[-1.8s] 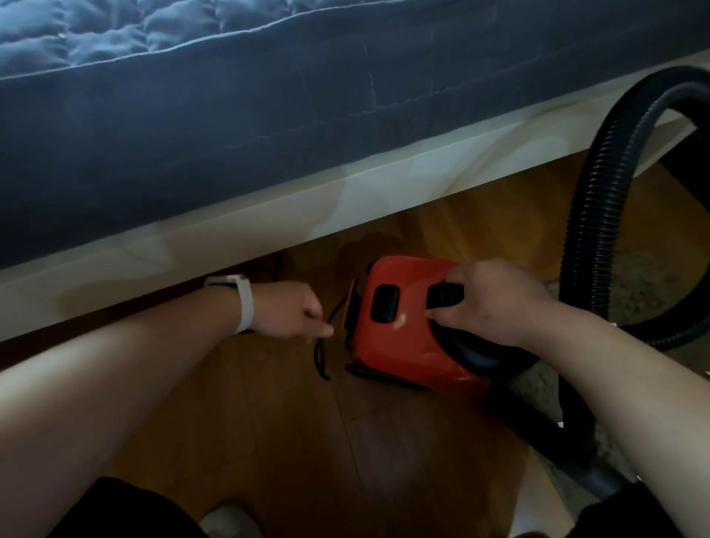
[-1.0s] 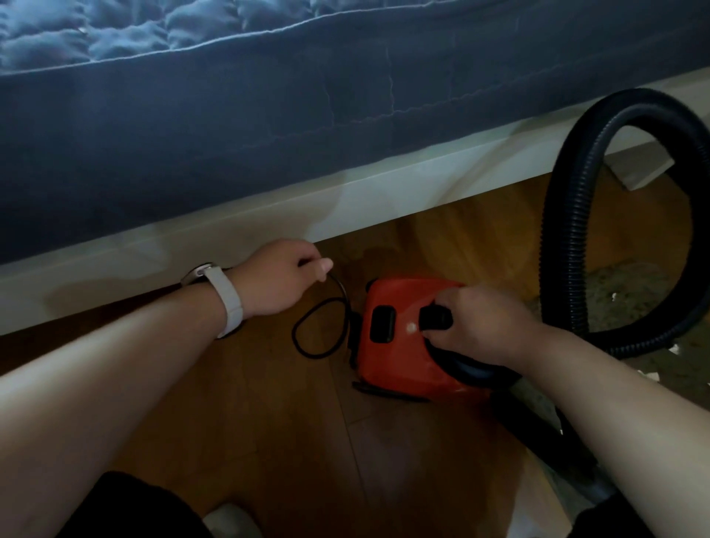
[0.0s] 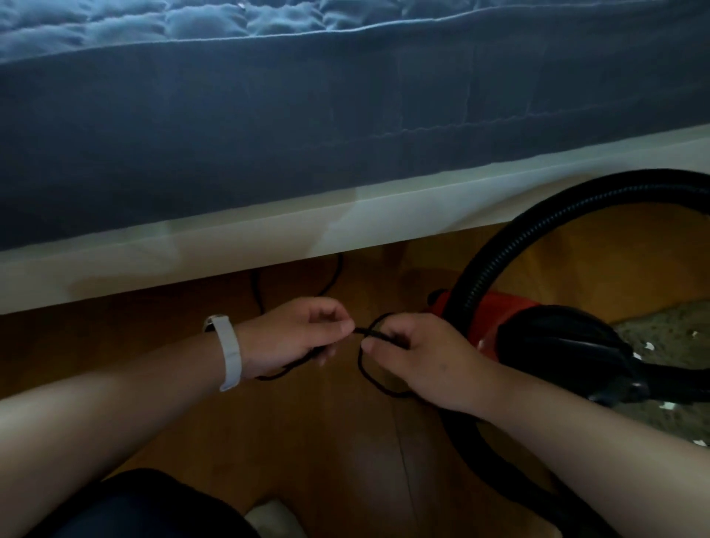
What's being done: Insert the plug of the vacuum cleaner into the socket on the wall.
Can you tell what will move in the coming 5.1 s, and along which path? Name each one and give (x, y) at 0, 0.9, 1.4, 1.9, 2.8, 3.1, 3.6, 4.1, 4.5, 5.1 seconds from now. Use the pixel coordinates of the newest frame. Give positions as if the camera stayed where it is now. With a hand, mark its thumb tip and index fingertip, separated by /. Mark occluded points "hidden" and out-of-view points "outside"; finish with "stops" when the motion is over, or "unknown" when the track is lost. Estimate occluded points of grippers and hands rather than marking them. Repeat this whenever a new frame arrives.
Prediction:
black power cord with plug: (361, 331) (375, 378) (366, 370) (369, 362) (611, 201) outside outside outside hidden hidden
left hand: (352, 323)/(351, 340) (342, 332)/(340, 343) (316, 321)/(308, 330) (335, 313)/(315, 326) (563, 233)/(550, 220) (601, 234)/(634, 221) (663, 272)/(639, 283) outside/(686, 259) unknown
right hand: (359, 340)/(380, 362) (435, 347)/(453, 358) (448, 350)/(460, 357) (439, 343)/(454, 349) (535, 242)/(530, 253) (647, 171)/(630, 206) outside outside unknown

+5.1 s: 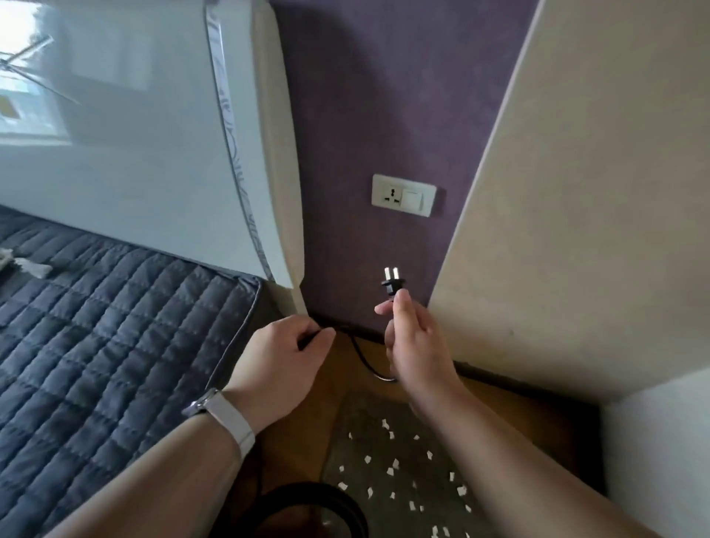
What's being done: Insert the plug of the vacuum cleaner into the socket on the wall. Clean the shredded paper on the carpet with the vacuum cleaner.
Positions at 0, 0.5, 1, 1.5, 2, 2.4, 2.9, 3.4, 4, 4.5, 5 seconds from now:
black power cord with plug: (393, 285) (411, 227) (404, 208) (405, 206) (408, 202) (406, 201) outside stops
left hand: (332, 324)/(328, 350) (334, 258)/(327, 275) (355, 236)/(349, 249) (359, 231)/(353, 244) (354, 227)/(352, 239) (348, 263)/(349, 251) (331, 343)/(338, 316) (346, 478)/(340, 441) outside outside outside
right hand: (398, 292)/(374, 312) (391, 226)/(377, 241) (388, 211)/(383, 226) (390, 207)/(381, 222) (392, 203)/(381, 218) (369, 216)/(388, 219) (376, 324)/(393, 299) (418, 452)/(415, 418) outside outside outside

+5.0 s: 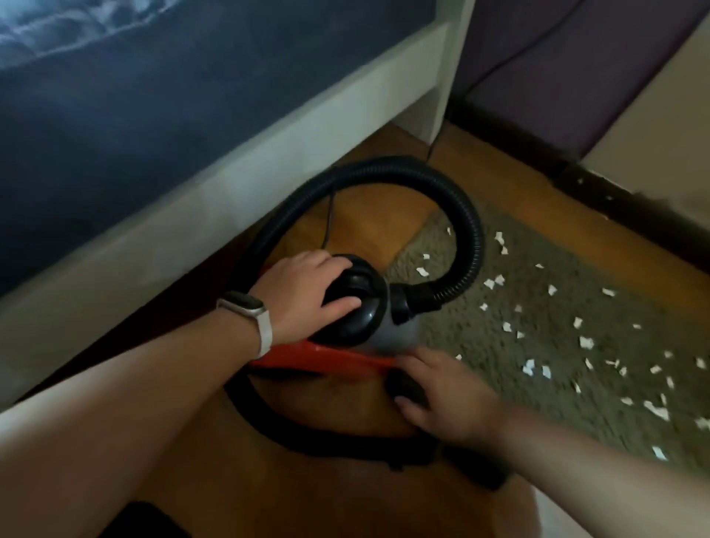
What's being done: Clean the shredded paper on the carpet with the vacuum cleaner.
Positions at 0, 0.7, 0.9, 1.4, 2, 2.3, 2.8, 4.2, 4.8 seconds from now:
red canister vacuum cleaner: (331, 316) (309, 333) (282, 343) (245, 366) (229, 394) (226, 402) (244, 386) stops
black vacuum hose with floor nozzle: (444, 433) (434, 404) (435, 405) (425, 364) (445, 298) (459, 267) (477, 255) (519, 231) (584, 219)
left hand: (355, 295)/(346, 261) (342, 294)/(306, 297) (305, 297)/(269, 306) (271, 315)/(238, 328) (253, 344)/(220, 358) (242, 337)/(227, 350) (224, 377)/(201, 366) (586, 372)/(543, 375) (565, 472)/(505, 439)
right hand: (396, 399)/(389, 359) (387, 478)/(386, 436) (388, 484)/(383, 455) (358, 456)/(363, 435) (349, 392)/(373, 367) (336, 367)/(357, 341) (347, 325)/(371, 308) (552, 237)/(525, 253) (608, 285)/(600, 281)

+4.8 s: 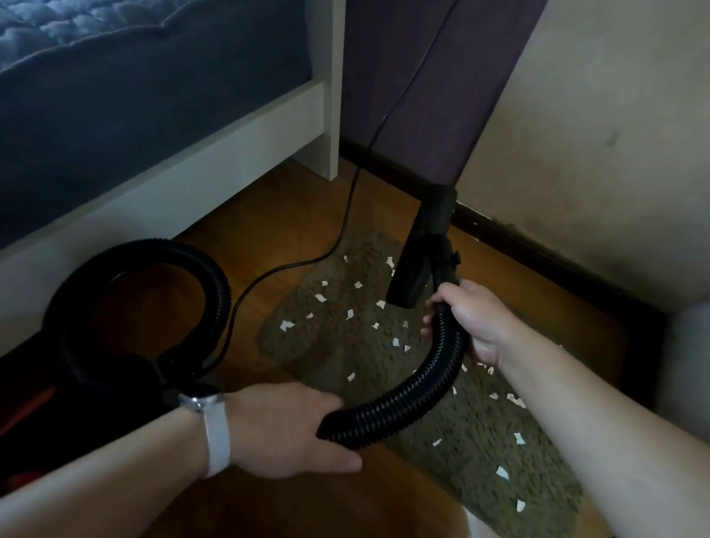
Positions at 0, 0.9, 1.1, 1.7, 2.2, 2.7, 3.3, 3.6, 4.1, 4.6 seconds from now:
black vacuum hose with floor nozzle: (424, 246) (308, 325) (306, 318) (211, 322) (211, 315) (189, 309) (162, 318) (184, 311) (210, 310) (218, 317)
left hand: (362, 463)/(331, 444) (323, 484)/(310, 448) (267, 446)/(238, 403) (237, 418)/(186, 388) (221, 432)/(207, 397) (48, 373)/(60, 347) (21, 484)/(71, 367) (39, 478)/(83, 361) (43, 488)/(78, 357) (40, 452)/(60, 350)
right hand: (430, 300)/(428, 297) (405, 344)/(409, 338) (416, 336)/(421, 333) (347, 329)/(346, 317) (331, 324)/(346, 316) (311, 326)/(320, 318) (282, 330)/(290, 314) (303, 315)/(314, 300) (321, 310)/(333, 298) (325, 330)/(329, 314)

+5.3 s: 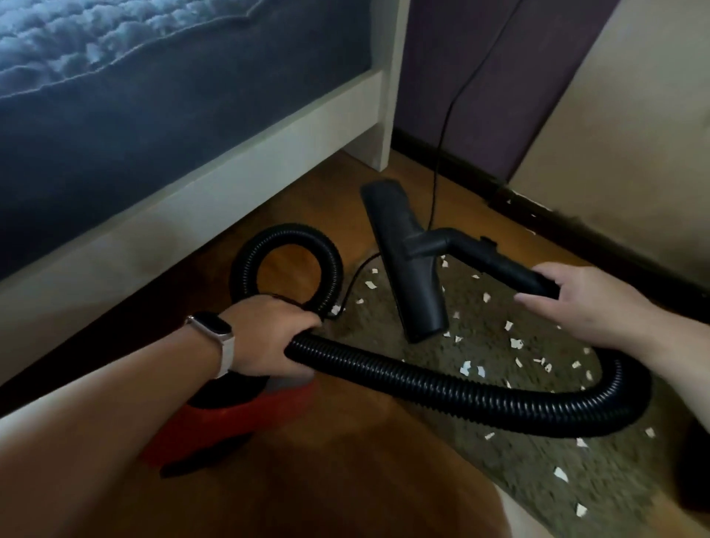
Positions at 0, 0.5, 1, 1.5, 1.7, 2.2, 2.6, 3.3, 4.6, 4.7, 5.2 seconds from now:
black vacuum hose with floor nozzle: (405, 257) (471, 278) (430, 284) (404, 298) (390, 310) (417, 314) (383, 295) (395, 289) (338, 305) (342, 304) (363, 293)
left hand: (317, 372)/(312, 344) (236, 328)/(268, 283) (208, 361)/(217, 338) (282, 381)/(265, 344) (325, 391)/(317, 355) (334, 402)/(312, 383) (319, 408)/(352, 391) (389, 394)/(374, 372) (350, 381)/(322, 360) (351, 381)/(322, 359) (366, 388)/(348, 362)
right hand: (514, 298)/(524, 294) (579, 321)/(588, 321) (532, 321)/(541, 315) (501, 327)/(513, 325) (482, 331)/(494, 327) (493, 336)/(499, 331) (454, 313)/(462, 309) (460, 320)/(470, 319) (400, 319)/(408, 310) (405, 319)/(410, 309) (421, 319)/(432, 317)

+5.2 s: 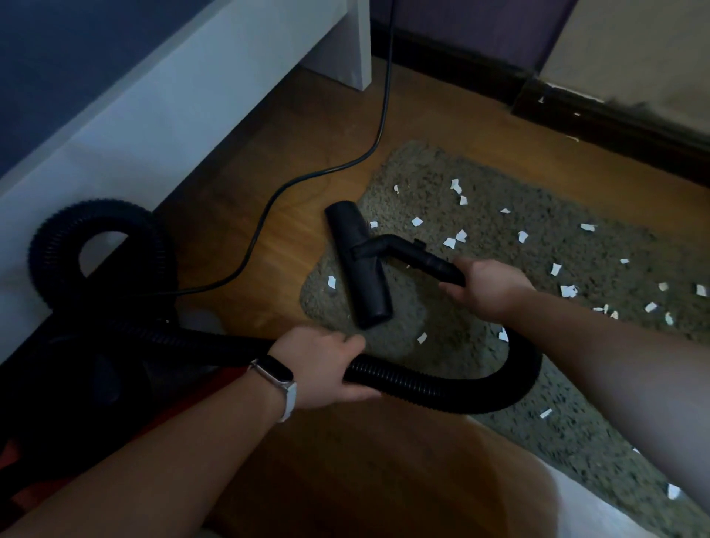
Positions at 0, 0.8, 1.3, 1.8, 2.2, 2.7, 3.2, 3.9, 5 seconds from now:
black vacuum hose with floor nozzle: (359, 260) (363, 259) (349, 267) (395, 233) (376, 241) (412, 217) (397, 246) (400, 256) (426, 201)
left hand: (380, 392)/(352, 357) (402, 401)/(365, 365) (397, 397)/(362, 363) (407, 370)/(366, 340) (402, 372)/(363, 343) (406, 357)/(368, 327) (405, 361)/(366, 332) (419, 367)/(376, 336) (413, 302)/(369, 289)
right hand: (441, 280)/(455, 274) (447, 272)/(458, 265) (433, 272)/(441, 261) (475, 260)/(489, 257) (454, 255)/(470, 250) (487, 254)/(501, 256) (480, 265)/(484, 256) (488, 276)/(495, 269) (497, 235)/(509, 233)

